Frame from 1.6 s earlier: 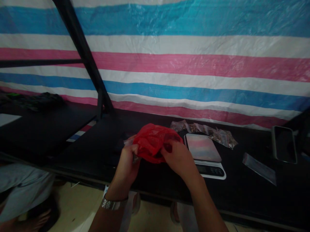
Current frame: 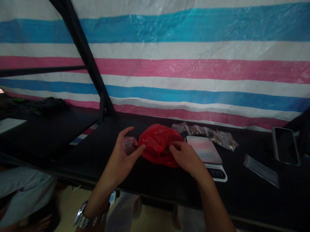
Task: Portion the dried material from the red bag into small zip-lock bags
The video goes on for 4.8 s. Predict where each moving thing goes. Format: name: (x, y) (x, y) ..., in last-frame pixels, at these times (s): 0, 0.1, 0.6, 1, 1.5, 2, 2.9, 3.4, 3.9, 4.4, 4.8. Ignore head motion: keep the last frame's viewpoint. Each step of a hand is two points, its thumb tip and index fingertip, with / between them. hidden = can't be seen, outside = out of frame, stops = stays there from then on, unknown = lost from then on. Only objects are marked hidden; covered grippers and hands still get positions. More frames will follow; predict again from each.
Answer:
red plastic bag: (159, 144) (159, 144) (159, 144) (159, 144) (159, 144) (159, 143) (159, 156) (160, 155) (155, 157) (159, 156) (161, 154)
small clear zip-lock bag: (129, 145) (126, 143) (154, 149) (162, 148) (161, 143) (146, 151) (134, 149) (139, 150) (134, 158) (131, 148) (137, 150)
small clear plastic scoop: (171, 148) (170, 147) (173, 146) (168, 141) hidden hidden hidden hidden hidden (165, 150) (165, 150)
left hand: (146, 146)/(134, 128) (145, 147)/(128, 125) (164, 149)/(160, 142) (166, 150)/(164, 139) (163, 149)/(158, 133) (153, 145)/(145, 138) (141, 140)/(141, 148) (151, 141)/(148, 150) (140, 138)/(140, 142) (145, 140)/(142, 147) (151, 143)/(147, 150)
right hand: (170, 146)/(166, 149) (170, 146)/(165, 149) (177, 141)/(169, 144) (169, 144)/(165, 136) (166, 143)/(162, 133) (167, 150)/(164, 148) (170, 160)/(162, 155) (164, 151)/(161, 146) (160, 151)/(156, 148) (167, 154)/(162, 149) (169, 154)/(165, 148)

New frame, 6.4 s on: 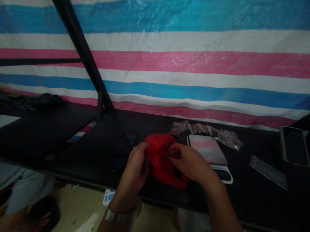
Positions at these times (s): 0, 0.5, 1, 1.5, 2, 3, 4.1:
red plastic bag: (162, 160) (158, 157) (161, 161) (158, 162) (157, 165) (158, 159) (163, 154)
small clear zip-lock bag: (138, 155) (137, 162) (134, 152) (131, 153) (130, 152) (126, 146) (149, 162)
small clear plastic scoop: (170, 153) (166, 157) (169, 153) (167, 158) (163, 160) (177, 157) (170, 163)
left hand: (151, 143)/(151, 146) (143, 141)/(142, 143) (148, 143)/(145, 145) (144, 141)/(141, 144) (144, 141)/(140, 145) (142, 138)/(134, 138) (157, 165)/(156, 157)
right hand: (172, 158)/(168, 155) (170, 158)/(166, 156) (175, 156)/(169, 151) (172, 163)/(164, 157) (166, 162)/(161, 161) (179, 165)/(176, 158) (178, 172)/(168, 163)

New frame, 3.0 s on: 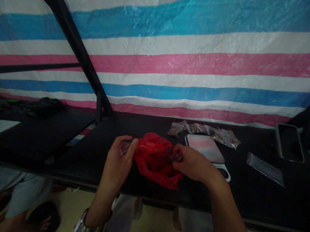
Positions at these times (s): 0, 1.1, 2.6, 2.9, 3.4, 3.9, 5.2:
red plastic bag: (156, 159) (161, 154) (162, 155) (165, 155) (168, 155) (168, 158) (162, 154)
small clear zip-lock bag: (125, 148) (148, 163) (143, 160) (143, 159) (150, 156) (143, 156) (141, 154)
small clear plastic scoop: (175, 157) (168, 163) (165, 153) (171, 154) (169, 157) (168, 156) (165, 152)
left hand: (140, 139)/(132, 139) (155, 165)/(154, 157) (152, 167)/(152, 158) (148, 168)/(150, 158) (160, 164)/(157, 155) (156, 163)/(152, 156) (154, 159)/(150, 153)
right hand: (177, 164)/(174, 158) (176, 171)/(167, 163) (164, 158)/(157, 153) (178, 162)/(166, 153) (172, 167)/(164, 160) (172, 159)/(166, 155) (163, 157)/(155, 153)

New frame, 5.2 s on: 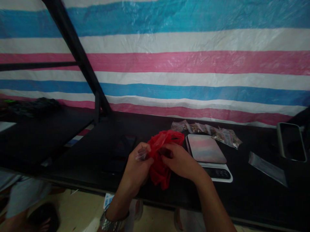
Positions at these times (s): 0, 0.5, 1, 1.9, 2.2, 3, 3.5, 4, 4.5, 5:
small clear zip-lock bag: (141, 155) (141, 154) (138, 154) (138, 154) (138, 156) (134, 155) stops
left hand: (154, 160)/(150, 154) (153, 159)/(149, 153) (153, 157)/(146, 153) (153, 150)/(147, 145) (155, 155)/(148, 145) (152, 151)/(145, 145) (153, 152)/(146, 145) (153, 150)/(143, 144) (152, 149)/(144, 145) (153, 150)/(145, 145)
right hand: (164, 157)/(155, 154) (164, 156)/(157, 151) (165, 157)/(158, 156) (164, 159)/(159, 157) (162, 155)/(158, 156) (155, 160)/(150, 161) (156, 158)/(150, 159) (156, 157)/(152, 158) (158, 154)/(153, 154) (156, 156)/(151, 156)

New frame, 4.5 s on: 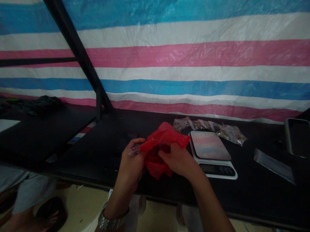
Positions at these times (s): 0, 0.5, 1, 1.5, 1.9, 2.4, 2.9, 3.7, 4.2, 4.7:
left hand: (155, 145)/(146, 142) (155, 147)/(148, 142) (154, 147)/(149, 142) (150, 149)/(146, 142) (150, 151)/(147, 142) (150, 149)/(147, 142) (154, 149)/(150, 143) (155, 147)/(149, 143) (156, 150)/(150, 143) (156, 146)/(150, 142)

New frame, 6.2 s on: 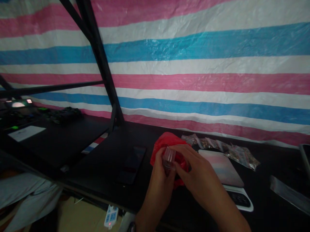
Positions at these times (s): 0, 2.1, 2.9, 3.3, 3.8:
red plastic bag: (169, 151) (174, 170) (181, 163) stops
small clear zip-lock bag: (169, 159) (163, 175) (193, 171) (192, 167) (189, 171)
left hand: (172, 165)/(166, 148) (162, 171)/(170, 172) (187, 155)/(186, 157) (188, 153)/(186, 157) (187, 160)/(187, 163)
right hand: (176, 163)/(165, 150) (191, 175)/(184, 185) (193, 156)/(190, 157) (198, 152)/(195, 157) (190, 157)/(186, 160)

